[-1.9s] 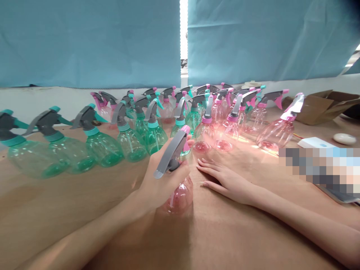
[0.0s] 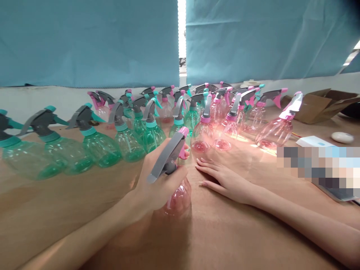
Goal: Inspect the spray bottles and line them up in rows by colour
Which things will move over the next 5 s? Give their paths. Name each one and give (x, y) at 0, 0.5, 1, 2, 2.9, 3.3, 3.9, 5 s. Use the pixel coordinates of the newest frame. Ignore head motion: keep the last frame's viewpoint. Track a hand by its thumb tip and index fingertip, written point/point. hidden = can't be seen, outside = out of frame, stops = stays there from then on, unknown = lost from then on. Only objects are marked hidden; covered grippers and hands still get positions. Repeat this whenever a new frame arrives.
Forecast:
pink spray bottle with grey head: (173, 176) (173, 173) (174, 172) (173, 172) (179, 170) (191, 168) hidden (198, 169)
left hand: (180, 168)/(181, 162) (180, 164)/(183, 156) (180, 161)/(185, 141) (187, 162)/(186, 139) (194, 163)/(190, 131) (202, 162)/(200, 133) unknown

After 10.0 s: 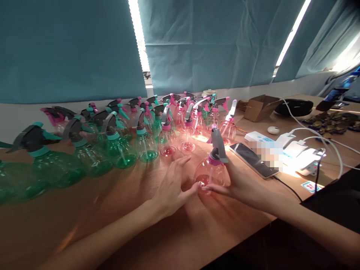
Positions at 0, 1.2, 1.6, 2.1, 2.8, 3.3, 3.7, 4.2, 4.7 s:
pink spray bottle with grey head: (214, 164) (210, 127) stops
pink spray bottle with grey head: (228, 126) (228, 126) (228, 126) (228, 126) (228, 124) (230, 140) (201, 151) (151, 179) (123, 197)
left hand: (197, 183)/(192, 159) (202, 176)/(203, 166) (201, 177)/(202, 166) (200, 175)/(202, 166) (211, 169)/(212, 162) (206, 156)/(206, 154) (195, 160)/(192, 147) (159, 183)/(158, 165) (125, 175)/(126, 158)
right hand: (208, 185)/(209, 158) (203, 136)/(210, 126) (202, 134)/(208, 125) (224, 127)/(227, 128) (220, 131)/(228, 126) (218, 150)/(224, 137) (193, 167)/(198, 149) (146, 217)/(151, 163) (117, 247)/(118, 187)

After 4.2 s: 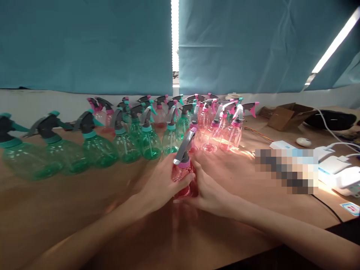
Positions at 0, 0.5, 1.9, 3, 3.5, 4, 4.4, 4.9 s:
pink spray bottle with grey head: (183, 169) (156, 181) hidden (165, 168) stops
left hand: (194, 173)/(190, 157) (166, 160)/(166, 146) unknown
right hand: (178, 202)/(186, 154) (156, 222)/(154, 171) unknown

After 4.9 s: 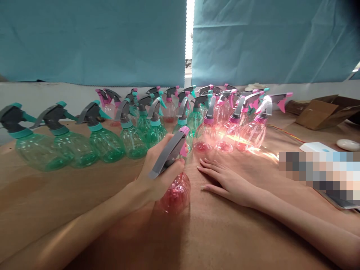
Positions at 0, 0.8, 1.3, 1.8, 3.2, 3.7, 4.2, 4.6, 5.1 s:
left hand: (180, 159)/(175, 160) (183, 157)/(182, 151) stops

